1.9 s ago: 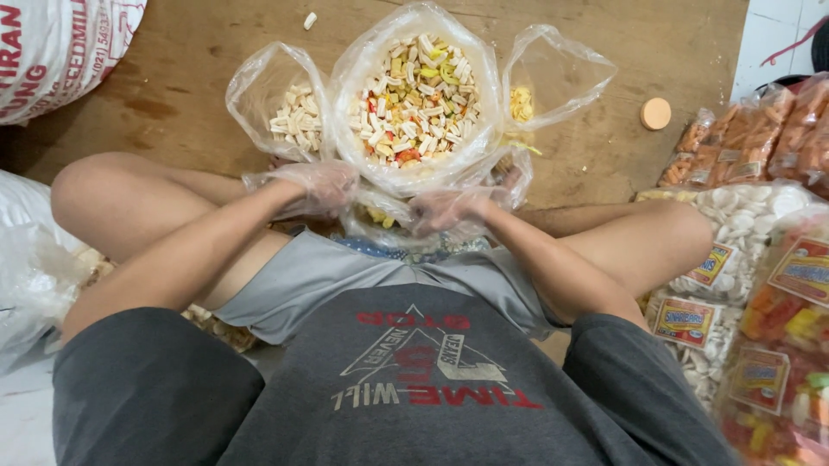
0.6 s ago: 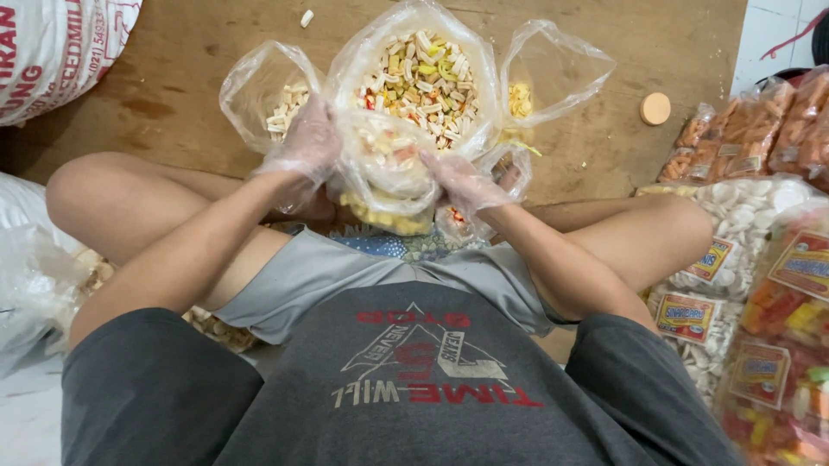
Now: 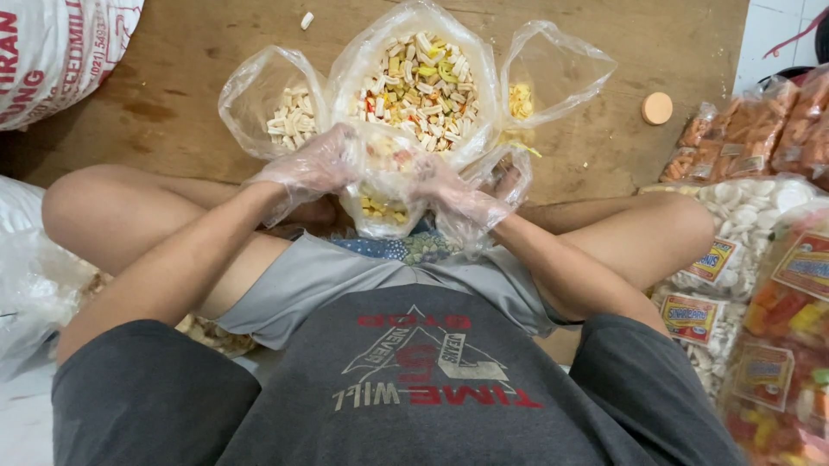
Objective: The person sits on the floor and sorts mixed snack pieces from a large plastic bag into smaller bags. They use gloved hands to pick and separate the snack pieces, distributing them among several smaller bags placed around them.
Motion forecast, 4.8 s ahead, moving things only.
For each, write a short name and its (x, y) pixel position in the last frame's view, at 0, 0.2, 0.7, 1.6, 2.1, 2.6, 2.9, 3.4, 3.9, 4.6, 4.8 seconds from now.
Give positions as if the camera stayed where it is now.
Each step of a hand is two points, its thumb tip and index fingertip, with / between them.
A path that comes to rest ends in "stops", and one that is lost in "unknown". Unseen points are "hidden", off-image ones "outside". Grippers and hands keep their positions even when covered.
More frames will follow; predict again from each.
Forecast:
left hand: (363, 188)/(362, 142) (361, 160)/(353, 141) (340, 161)/(337, 169) (330, 139)/(323, 143) (346, 112)/(329, 96) (366, 155)/(344, 108) (333, 142)/(324, 126) (325, 144)/(316, 155) (306, 126)/(299, 127) (301, 126)/(297, 119) (314, 170)/(314, 138)
right hand: (398, 204)/(409, 169) (403, 212)/(411, 165) (426, 188)/(422, 165) (430, 190)/(431, 176) (440, 138)/(448, 129) (424, 148)/(425, 144) (432, 167)/(435, 141) (462, 169)/(450, 160) (474, 154)/(469, 171) (464, 159)/(468, 159) (465, 173)/(467, 164)

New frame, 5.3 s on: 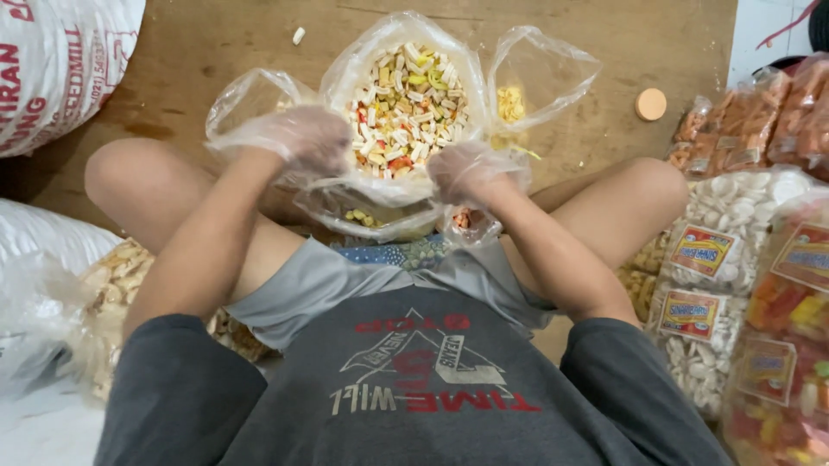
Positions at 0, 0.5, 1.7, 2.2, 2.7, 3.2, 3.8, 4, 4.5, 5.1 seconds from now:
large clear bag of mixed snack pieces: (404, 109) (399, 97) (431, 112) (419, 95) (395, 79) (416, 93) (401, 102) (404, 102) (420, 96) (417, 95)
small clear bag of yellow-green snack pieces: (368, 215) (344, 205) (418, 235) (403, 233) (374, 206) (391, 208) (377, 211) (376, 206) (382, 198) (383, 210)
left hand: (334, 173)/(323, 170) (376, 229)/(380, 230) (404, 203)/(399, 210) (387, 201)/(382, 213) (392, 144)/(384, 166) (389, 171)/(380, 171) (370, 154)/(358, 158) (368, 166)/(356, 157) (355, 109)/(358, 122) (372, 116)/(371, 125)
right hand: (452, 199)/(454, 184) (381, 181)/(388, 178) (407, 204)/(412, 191) (413, 160)/(420, 159) (390, 126)/(397, 136) (411, 144)/(434, 143) (379, 206)/(356, 201) (389, 195)/(363, 168) (391, 223)/(342, 185) (386, 231)/(378, 198)

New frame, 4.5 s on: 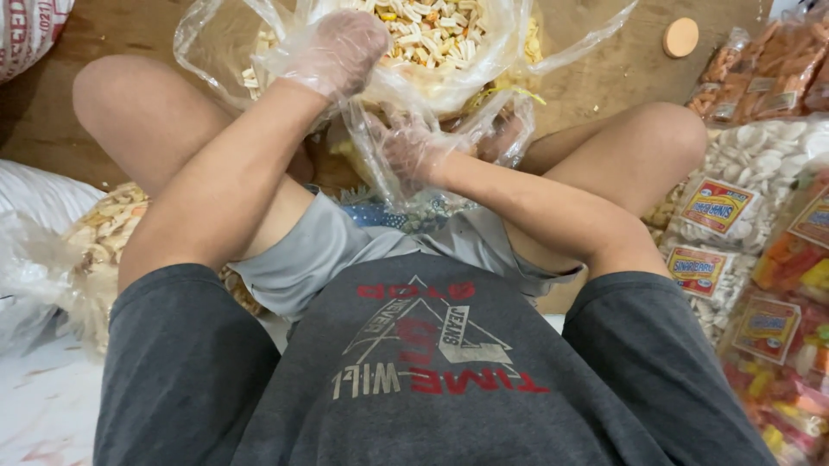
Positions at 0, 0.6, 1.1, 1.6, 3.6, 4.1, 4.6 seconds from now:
large clear bag of mixed snack pieces: (427, 36) (424, 35) (417, 41) (416, 8) stops
left hand: (349, 51)/(353, 69) (369, 60)/(369, 71) (367, 122)/(370, 63) (361, 17)/(363, 23) unknown
right hand: (394, 191)/(337, 147) (388, 198)/(378, 159) (389, 177)/(400, 155) (423, 19)/(430, 37) (281, 43)/(294, 39) (250, 50)/(255, 36) outside

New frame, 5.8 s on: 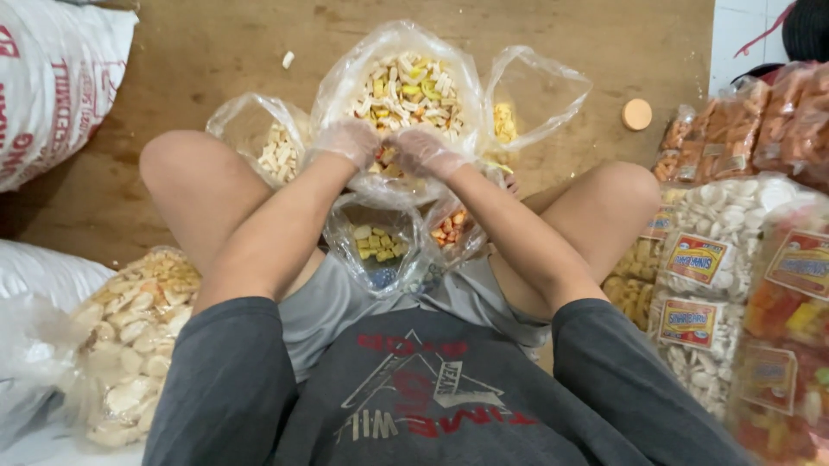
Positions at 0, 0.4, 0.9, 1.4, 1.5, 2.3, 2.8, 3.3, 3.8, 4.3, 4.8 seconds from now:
left hand: (360, 150)/(357, 161) (370, 137)/(365, 147) (366, 138)/(361, 148) (373, 134)/(370, 141) (367, 131)/(363, 139) (368, 155)/(364, 157) (367, 145)/(362, 148) (377, 139)/(370, 137) (386, 142)/(376, 138) (387, 117)/(384, 122) (332, 91)/(335, 90)
right hand: (393, 163)/(383, 150) (394, 165)/(399, 160) (400, 160)/(403, 163) (387, 170)/(399, 166) (390, 166)/(401, 165) (393, 149)/(399, 144) (398, 148)/(399, 148) (404, 149)/(404, 152) (409, 153)/(410, 152) (411, 106)/(406, 103) (363, 95)/(375, 92)

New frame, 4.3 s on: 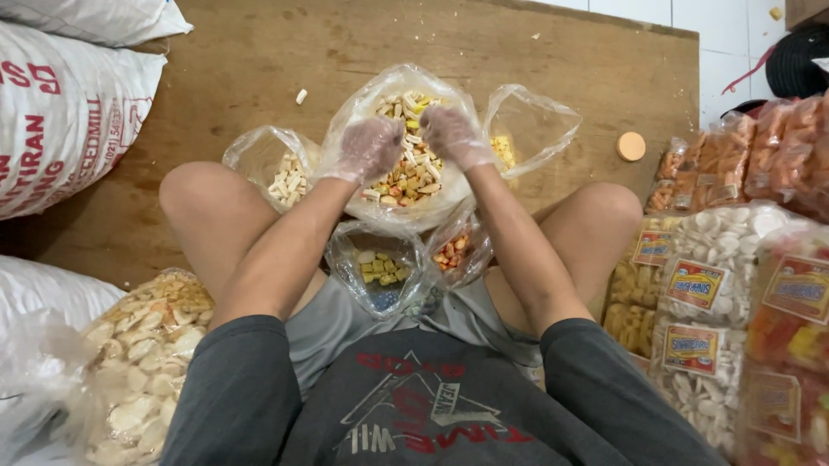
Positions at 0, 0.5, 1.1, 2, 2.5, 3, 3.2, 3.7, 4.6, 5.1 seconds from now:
white snack stick: hidden hidden (268, 149) (244, 165) hidden hidden hidden hidden hidden hidden
left hand: (399, 144)/(396, 149) (352, 119)/(355, 118) (237, 137)/(243, 148) (230, 148)/(235, 150) (261, 149)/(264, 149) (354, 147)/(346, 140) (376, 171)/(369, 163) (384, 193)/(381, 188) stops
right hand: (422, 135)/(418, 132) (379, 123)/(391, 120) (279, 156)/(278, 145) (245, 177)/(248, 162) (285, 149)/(285, 134) (370, 129)/(372, 117) (394, 136)/(395, 129) (413, 175)/(408, 167) (422, 189)/(422, 188) (426, 184)/(425, 185)

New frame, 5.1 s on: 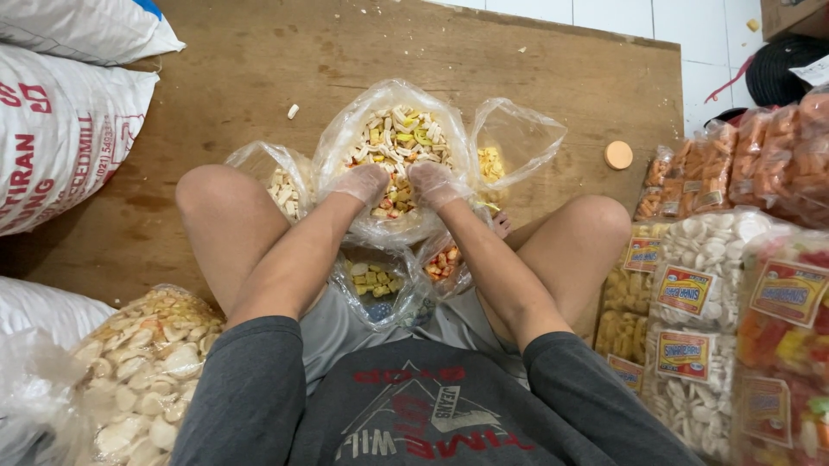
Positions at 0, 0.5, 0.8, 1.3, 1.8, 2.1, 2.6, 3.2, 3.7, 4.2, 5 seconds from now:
white snack stick: hidden hidden hidden (412, 135) (398, 124) (352, 131) (260, 160) hidden hidden hidden hidden
left hand: (374, 191)/(373, 192) (378, 187)/(376, 188) (379, 179)/(380, 181) (380, 157)/(380, 155) (359, 144)/(362, 147) (312, 139)/(309, 146) (222, 172)/(222, 180) (208, 179)/(212, 187) (296, 157)/(298, 166) (382, 179)/(382, 181) (404, 224)/(398, 225)
right hand: (420, 185)/(420, 187) (420, 174)/(421, 179) (406, 164)/(408, 160) (403, 145)/(406, 138) (393, 134)/(393, 131) (350, 139)/(353, 141) (260, 170)/(269, 157) (253, 193)/(256, 170) (358, 123)/(357, 127) (424, 143)/(419, 141) (404, 177)/(401, 166)

